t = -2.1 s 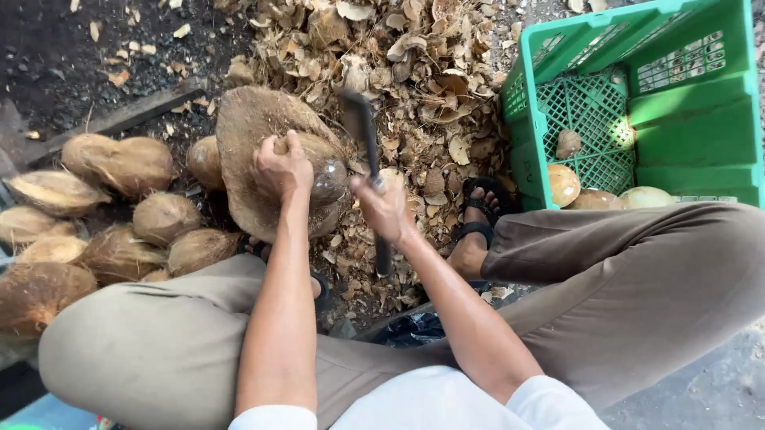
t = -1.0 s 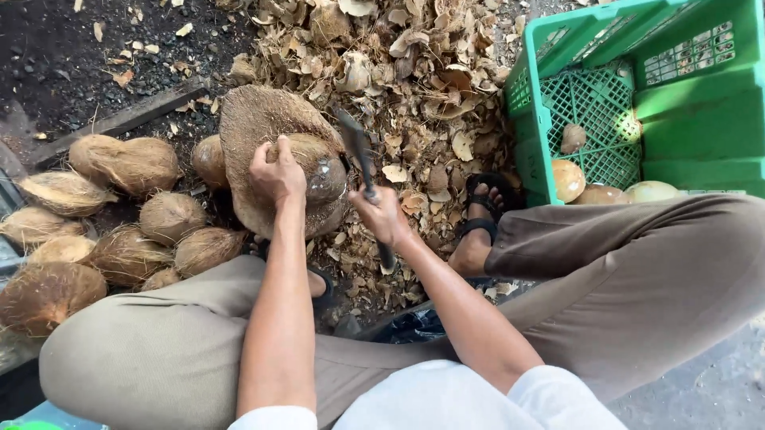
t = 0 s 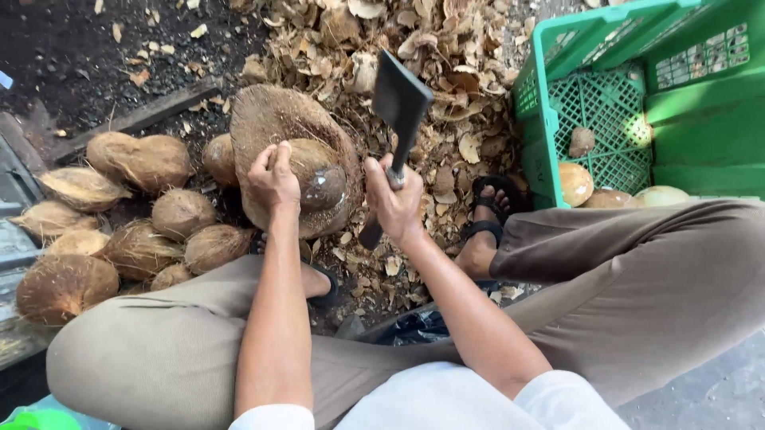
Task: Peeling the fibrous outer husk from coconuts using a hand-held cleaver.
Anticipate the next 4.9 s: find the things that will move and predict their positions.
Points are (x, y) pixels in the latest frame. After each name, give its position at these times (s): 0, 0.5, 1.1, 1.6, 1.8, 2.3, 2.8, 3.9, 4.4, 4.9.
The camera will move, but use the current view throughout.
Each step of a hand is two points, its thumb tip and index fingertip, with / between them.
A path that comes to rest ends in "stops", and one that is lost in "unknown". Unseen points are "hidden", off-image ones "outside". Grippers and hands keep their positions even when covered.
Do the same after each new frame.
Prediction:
cleaver with dark handle: (399, 149) (390, 160) (382, 203) (384, 187) (383, 179) (383, 154) (373, 179) (389, 156) (376, 208) (375, 195)
left hand: (289, 141)/(281, 143) (287, 140)/(278, 143) (289, 141)/(279, 148) (307, 147)/(265, 146) (308, 141)/(272, 144) (296, 137)/(277, 143) (295, 140)/(278, 144) (297, 145)/(279, 148) (286, 143)/(270, 147) (283, 140)/(276, 144)
right hand: (367, 165)/(369, 191) (363, 179)/(363, 198) (362, 190)/(365, 192) (368, 180)/(371, 184) (367, 174)/(370, 180) (360, 169)/(368, 191) (354, 184)/(362, 205) (363, 165)/(372, 187) (355, 203)/(363, 215) (356, 195)/(363, 209)

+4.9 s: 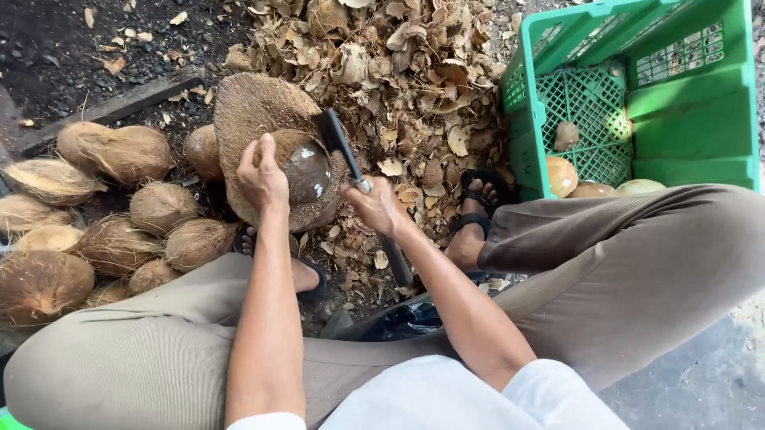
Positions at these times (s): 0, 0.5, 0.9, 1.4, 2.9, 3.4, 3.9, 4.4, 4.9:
cleaver with dark handle: (365, 191) (373, 169) (374, 171) (369, 176) (363, 170) (362, 174) (369, 206) (357, 209) (368, 172)
left hand: (270, 134)/(262, 140) (293, 127)/(278, 133) (300, 130)/(283, 134) (293, 131)/(277, 136) (278, 130)/(270, 142) (287, 133)/(277, 147) (288, 135)/(274, 146) (258, 139)/(254, 145) (277, 127)/(268, 142)
right hand: (345, 190)/(353, 205) (352, 170)/(360, 188) (356, 166)/(362, 187) (347, 182)/(354, 196) (342, 170)/(349, 191) (342, 183)/(351, 203) (347, 202)/(349, 214) (334, 204)/(339, 212) (347, 170)/(355, 188)

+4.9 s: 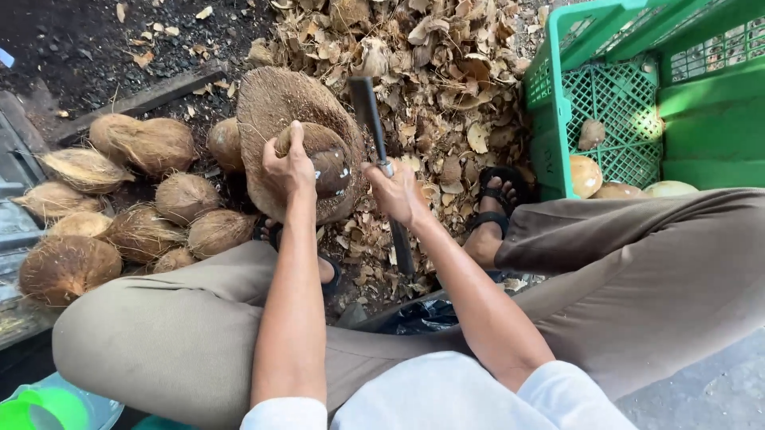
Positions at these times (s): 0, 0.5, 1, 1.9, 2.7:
cleaver with dark handle: (386, 170) (392, 144) (393, 153) (383, 151) (383, 155)

